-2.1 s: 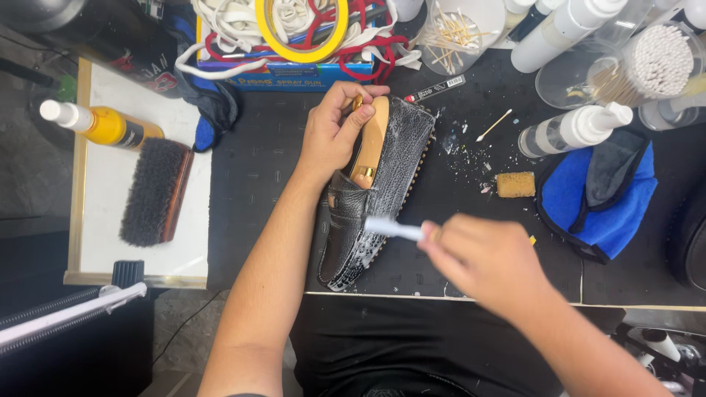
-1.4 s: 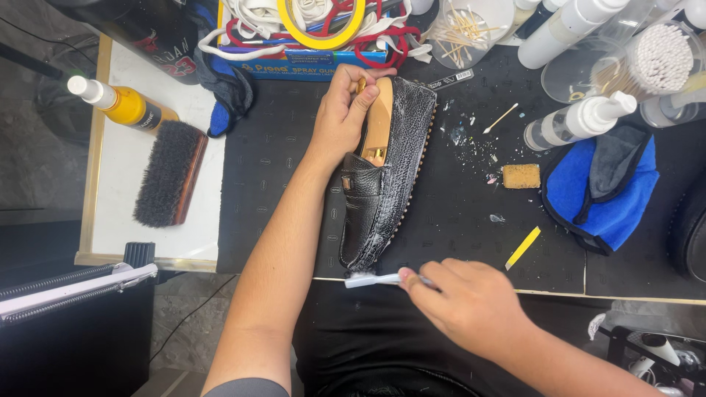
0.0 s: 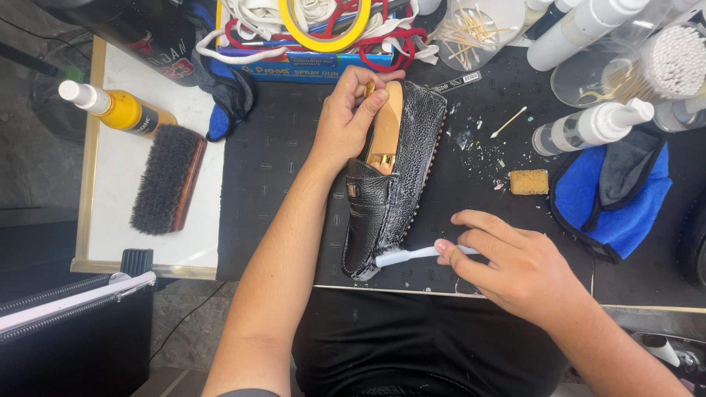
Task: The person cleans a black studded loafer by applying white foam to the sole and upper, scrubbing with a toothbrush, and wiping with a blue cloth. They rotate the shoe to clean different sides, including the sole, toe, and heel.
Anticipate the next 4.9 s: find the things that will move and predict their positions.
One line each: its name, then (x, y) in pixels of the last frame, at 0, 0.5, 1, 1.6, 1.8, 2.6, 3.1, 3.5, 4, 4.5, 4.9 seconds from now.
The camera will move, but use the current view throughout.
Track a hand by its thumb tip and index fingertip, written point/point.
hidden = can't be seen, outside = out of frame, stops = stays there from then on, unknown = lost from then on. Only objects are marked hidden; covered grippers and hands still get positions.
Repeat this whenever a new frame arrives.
pale blue toothbrush: (427, 253) (425, 249) (414, 260) (435, 214) (435, 203) (450, 154) (448, 110) (471, 103) (443, 201) (438, 229) (426, 259)
left hand: (383, 91)/(379, 89) (381, 90)/(377, 89) (383, 89)/(378, 87) (377, 88)/(373, 86) (375, 88)/(371, 86) (378, 93)/(374, 89) (377, 93)/(375, 90) (378, 92)/(376, 88) (374, 89)/(372, 86) (373, 86)/(369, 83) (370, 85)/(368, 82)
right hand: (448, 261)/(445, 252) (434, 258)/(452, 267) (429, 264)/(441, 271) (446, 223)/(455, 217) (450, 216)/(449, 207) (457, 163)/(460, 156) (456, 123)/(461, 114) (478, 120)/(484, 118) (452, 207)/(452, 196) (440, 236)/(457, 241) (434, 264)/(451, 270)

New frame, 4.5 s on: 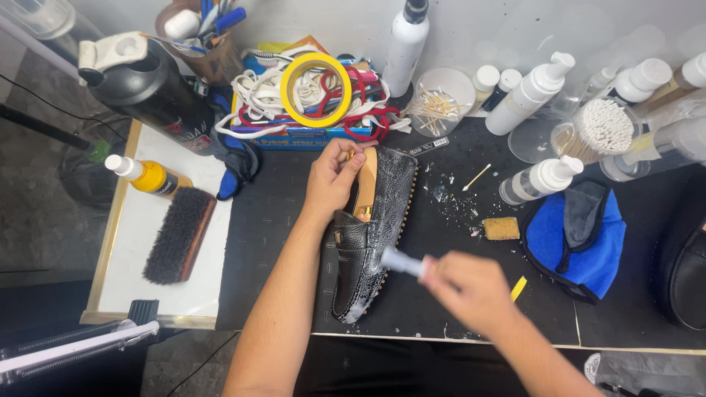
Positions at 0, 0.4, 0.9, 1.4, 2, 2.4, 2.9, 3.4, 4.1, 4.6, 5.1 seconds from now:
pale blue toothbrush: (421, 269) (411, 289) (391, 319) (414, 252) (429, 201) (428, 220) (431, 162) (408, 282) (382, 322) (455, 196) (455, 196)
blue and grey cloth: (574, 237) (574, 237) (574, 237) (574, 237) (574, 237) (574, 237) (574, 237) (574, 237) (574, 237) (574, 237) (601, 263)
right hand: (424, 274)/(439, 280) (416, 296)/(431, 302) (401, 322)/(411, 324) (416, 261)/(441, 267) (440, 216)/(443, 207) (434, 228)/(433, 219) (441, 175)/(448, 175) (423, 273)/(440, 279) (405, 327)/(412, 322) (506, 227)/(520, 202) (594, 268)/(648, 256)

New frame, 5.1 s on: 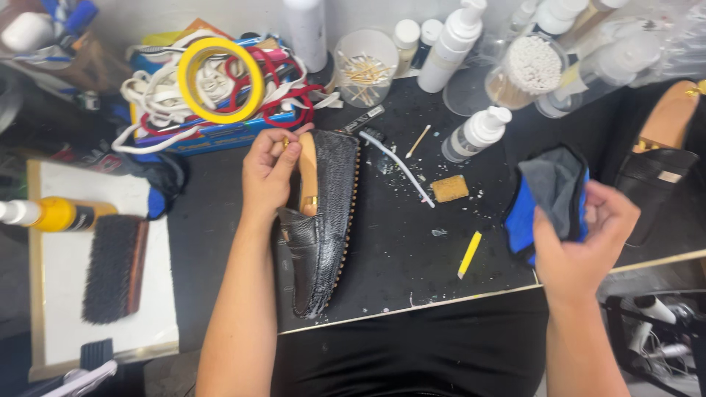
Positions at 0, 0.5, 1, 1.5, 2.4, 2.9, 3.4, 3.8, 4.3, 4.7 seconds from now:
black studded loafer with wooden shoe tree: (320, 222) (321, 230) (317, 230) (317, 229) (320, 225) (321, 223) (319, 225) (314, 225) (315, 251) (324, 279)
blue and grey cloth: (548, 204) (359, 137) (339, 153) (348, 213) (344, 215) (350, 256) (350, 281) (359, 276) (369, 287) (372, 236)
left hand: (297, 144)/(295, 139) (304, 155)/(305, 150) (309, 153)/(304, 149) (309, 153)/(304, 149) (301, 146)/(296, 143) (301, 147)/(298, 146) (295, 148)/(295, 147) (265, 150)/(266, 149) (250, 198)/(250, 192) (312, 233)/(298, 225)
right hand: (539, 212)/(585, 191) (362, 144)/(372, 121) (344, 168)/(318, 141) (351, 241)/(321, 222) (349, 231)/(325, 205) (348, 283)/(327, 269) (328, 346)/(308, 324) (332, 323)/(327, 297) (351, 338)/(353, 291) (355, 264)/(363, 209)

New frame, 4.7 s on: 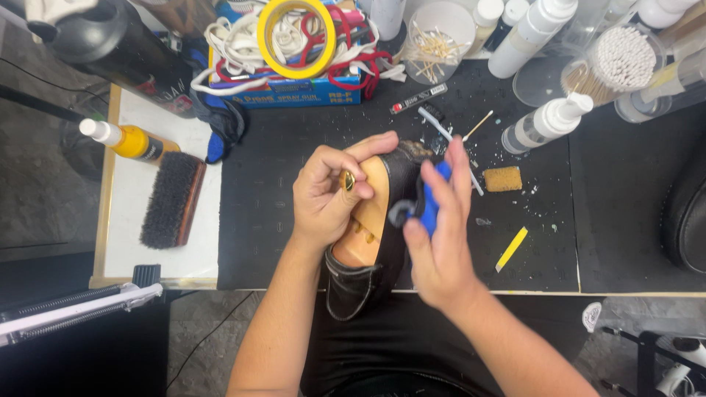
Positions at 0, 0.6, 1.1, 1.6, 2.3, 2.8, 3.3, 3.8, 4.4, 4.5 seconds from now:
black studded loafer with wooden shoe tree: (375, 232) (348, 175) (336, 181) (360, 196) (369, 149) (382, 147) (378, 145) (382, 162) (376, 165) (377, 167)
blue and grey cloth: (426, 201) (407, 225) (442, 231) (586, 203) (623, 174) stops
clear foam bottle with white pump: (545, 124) (545, 124) (545, 124) (545, 124) (545, 124) (545, 124) (545, 124) (545, 124) (480, 119) (473, 112)
left hand: (371, 183)/(357, 175) (304, 103)/(290, 107) (255, 113)/(240, 133) (292, 170)/(274, 188) (311, 154)/(307, 172) (341, 177)/(335, 139) (356, 160)/(357, 94) (374, 154)/(389, 120) stops
right hand: (410, 222)/(427, 168) (390, 259)/(389, 237) (414, 250)/(445, 223) (579, 184)/(620, 173) (473, 244)/(509, 203) (381, 296)/(393, 218) (359, 195)/(414, 135) (534, 155)/(621, 123) (473, 149)/(477, 69) (460, 138)/(455, 67)

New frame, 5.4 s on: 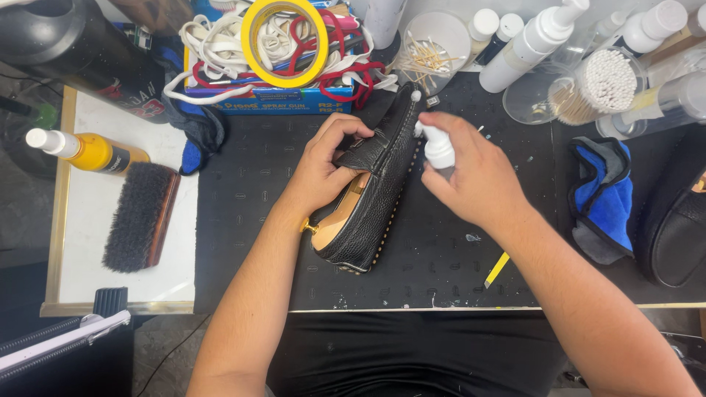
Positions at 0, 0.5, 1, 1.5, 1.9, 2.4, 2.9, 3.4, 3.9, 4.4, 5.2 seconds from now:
black studded loafer with wooden shoe tree: (371, 183) (369, 182) (371, 182) (374, 173) (380, 168) (383, 164) (383, 164) (382, 163) (380, 165) (379, 166) (364, 206)
clear foam bottle with white pump: (439, 152) (432, 162) (420, 187) (406, 231) (413, 243) (411, 260) (430, 257) (438, 238) (416, 208) (477, 159) (548, 140)
left hand: (368, 166)/(367, 133) (368, 167)/(366, 134) (373, 172)/(368, 134) (367, 162)/(360, 127) (370, 159)/(362, 126) (374, 157)/(363, 124) (372, 157)/(363, 126) (373, 159)/(364, 126) (371, 159)/(362, 126) (372, 160)/(363, 129) (358, 203)/(369, 165)
right hand: (427, 168)/(425, 113) (422, 177)/(418, 127) (412, 202)/(408, 155) (400, 242)/(387, 202) (406, 261)/(380, 224) (406, 281)/(378, 253) (420, 268)/(409, 230) (428, 254)/(419, 217) (420, 229)/(395, 188) (457, 184)/(485, 117) (520, 162)/(609, 90)

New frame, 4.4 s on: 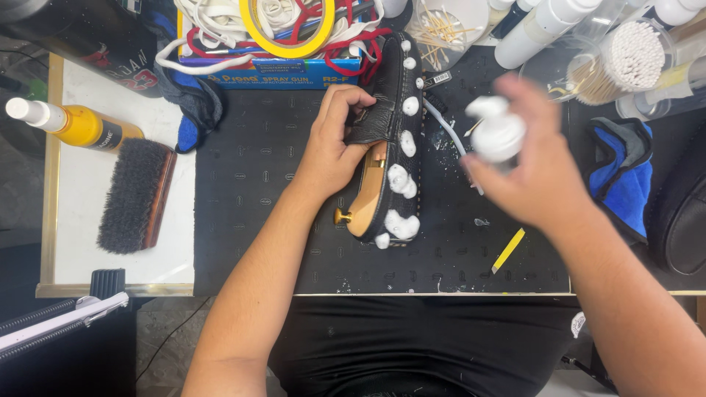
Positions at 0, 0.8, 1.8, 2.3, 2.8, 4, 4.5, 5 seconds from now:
black studded loafer with wooden shoe tree: (386, 143) (369, 186) (368, 189) (369, 186) (367, 186) (377, 169) (381, 168) (389, 155)
pale blue toothbrush: (456, 141) (456, 141) (501, 142) (492, 133) (459, 165) (493, 114) (470, 148) (461, 147)
clear foam bottle with white pump: (498, 135) (566, 118) (569, 113) stops
left hand: (379, 136)/(369, 102) (362, 183)/(375, 141) (365, 184)/(379, 144) (362, 187)/(385, 144) (368, 165)/(382, 134) (372, 159)/(394, 113) (374, 158)/(397, 112) (386, 126)/(403, 89)
right hand: (470, 163)/(507, 88) (537, 141)/(644, 60) (517, 155)/(506, 130) (499, 151)/(486, 135) (478, 169)/(466, 147) (493, 126)/(490, 106) (477, 167)/(471, 139) (490, 163)/(479, 140)

